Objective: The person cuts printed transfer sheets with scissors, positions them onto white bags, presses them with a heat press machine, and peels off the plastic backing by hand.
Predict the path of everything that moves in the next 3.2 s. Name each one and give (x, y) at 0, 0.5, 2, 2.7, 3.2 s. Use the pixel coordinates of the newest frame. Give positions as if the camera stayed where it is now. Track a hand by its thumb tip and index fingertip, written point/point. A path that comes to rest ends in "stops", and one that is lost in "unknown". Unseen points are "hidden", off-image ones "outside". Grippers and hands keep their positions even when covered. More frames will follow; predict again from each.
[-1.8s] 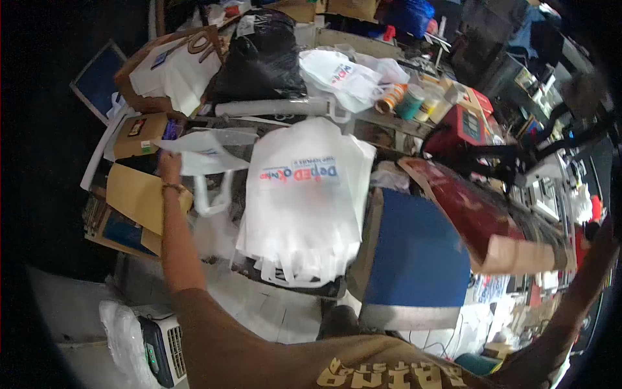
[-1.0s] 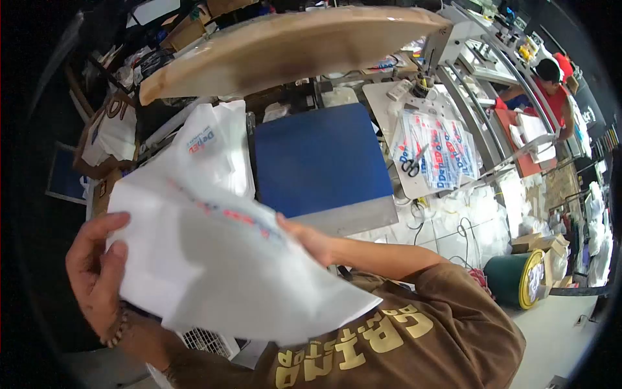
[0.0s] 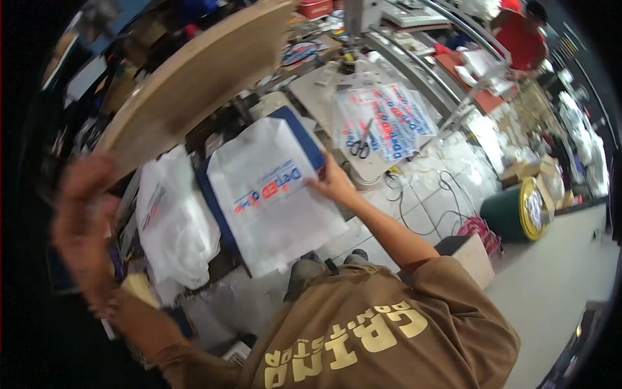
heat press upper platen with handle: (199, 83) (165, 96) (290, 185) (281, 185) (280, 181)
right hand: (305, 181)/(321, 147) (325, 229)/(329, 214) (292, 301)/(283, 273) (290, 300)/(304, 274) (292, 299)/(298, 273)

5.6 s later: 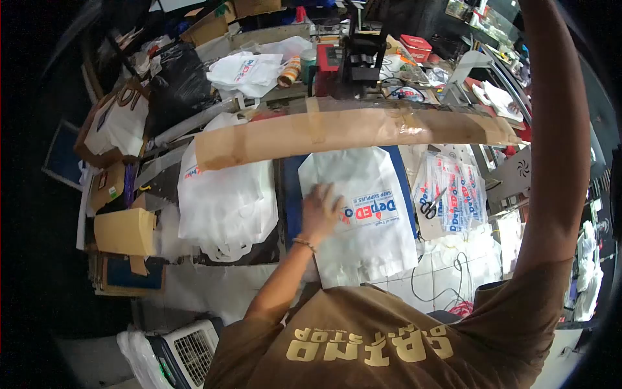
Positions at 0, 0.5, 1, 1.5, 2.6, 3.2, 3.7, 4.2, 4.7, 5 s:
small white wiping cloth: hidden hidden (283, 134) (357, 198) (397, 237) (394, 221) (362, 231) (390, 222) (353, 195) (383, 211)

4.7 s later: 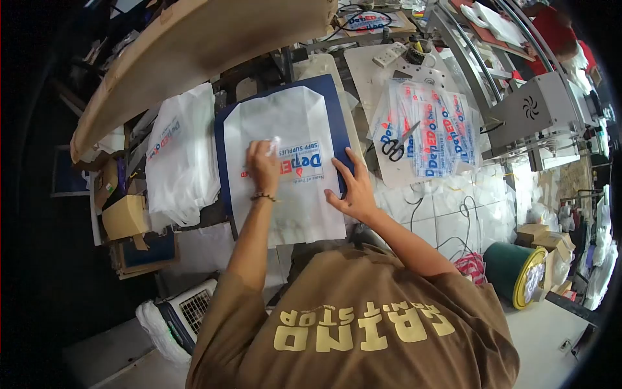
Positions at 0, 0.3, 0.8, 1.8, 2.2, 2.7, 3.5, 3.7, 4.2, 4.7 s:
white printed bag: (182, 156) (182, 156) (182, 156) (182, 156) (182, 156) (182, 156) (182, 156) (182, 156) (167, 154) (263, 174)
small white wiping cloth: (273, 146) (311, 159) (292, 242) hidden hidden hidden (345, 219) (340, 220) (346, 219) (335, 224)
clear plastic backing film: hidden hidden (279, 170) (283, 164) (279, 171) (293, 187) hidden hidden hidden hidden
left hand: (281, 147)/(282, 141) (309, 162)/(309, 156) (273, 223)/(263, 226) (243, 162)/(238, 159) (275, 194)/(274, 192) (301, 220)/(301, 220) (222, 268)/(220, 267) (222, 220)/(220, 220) (176, 164)/(174, 159) (298, 232)/(300, 210)
right hand: (330, 190)/(336, 157) (330, 190)/(335, 157) (329, 190)/(335, 158) (323, 206)/(329, 200) (324, 204)/(326, 191) (325, 204)/(326, 190) (332, 205)/(340, 190) (329, 206)/(338, 189) (324, 197)/(338, 199) (313, 190)/(317, 191)

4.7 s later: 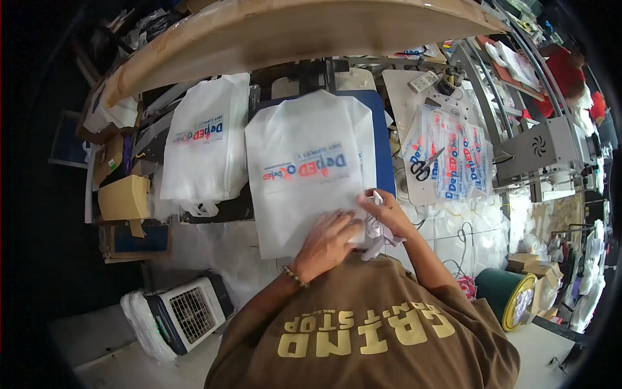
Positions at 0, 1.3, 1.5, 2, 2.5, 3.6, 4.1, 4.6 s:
clear plastic backing film: (306, 167) (317, 173) (319, 173) (319, 174) (323, 176) (309, 227) hidden hidden
left hand: (344, 236)/(350, 214) (285, 179)/(285, 175) (292, 186)/(295, 181) (302, 192)/(304, 189) (314, 202)/(317, 200) (311, 260)/(309, 258) (225, 239)/(224, 241) (200, 159)/(196, 156)
right hand: (361, 196)/(361, 199) (371, 208)/(371, 187) (371, 208)/(371, 188) (370, 208)/(371, 188) (370, 208)/(371, 188) (372, 207)/(373, 190) (370, 199)/(369, 188) (373, 202)/(377, 190)

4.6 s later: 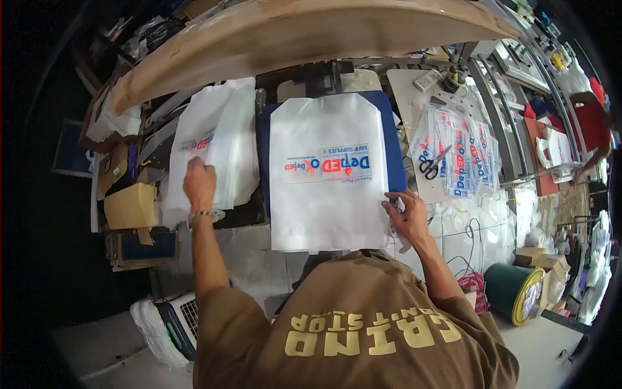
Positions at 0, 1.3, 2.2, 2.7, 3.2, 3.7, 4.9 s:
white printed bag: (202, 148) (329, 177) stops
left hand: (209, 165)/(205, 163) (302, 183)/(301, 183) (338, 213)/(339, 213) (358, 196)/(357, 186) (370, 197)/(368, 187) (352, 179)/(348, 179) (324, 152)/(320, 153)
right hand: (386, 203)/(389, 191) (380, 200)/(384, 206) (379, 200)/(385, 207) (378, 202)/(383, 204) (380, 206)/(385, 196) (381, 206)/(385, 189) (380, 206)/(385, 190)

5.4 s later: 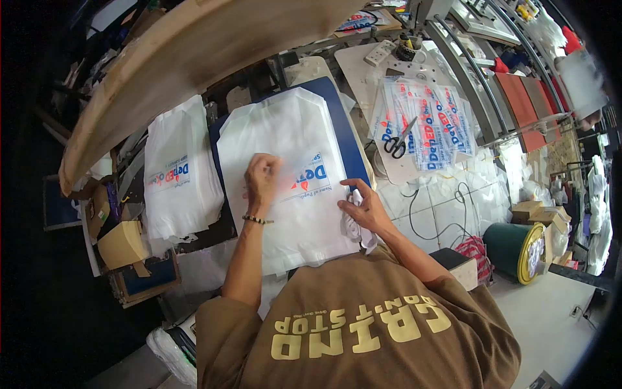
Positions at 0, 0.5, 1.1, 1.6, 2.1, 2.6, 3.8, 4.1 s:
clear plastic backing film: (292, 175) (292, 176) (292, 178) (292, 179) (285, 182) (286, 180) (219, 312) hidden
left hand: (280, 160)/(276, 160) (292, 172)/(285, 160) (290, 175)/(293, 171) (288, 184)/(292, 182) (271, 184)/(256, 170) (287, 195)/(287, 194) (208, 300)/(205, 297) (190, 220)/(179, 215)

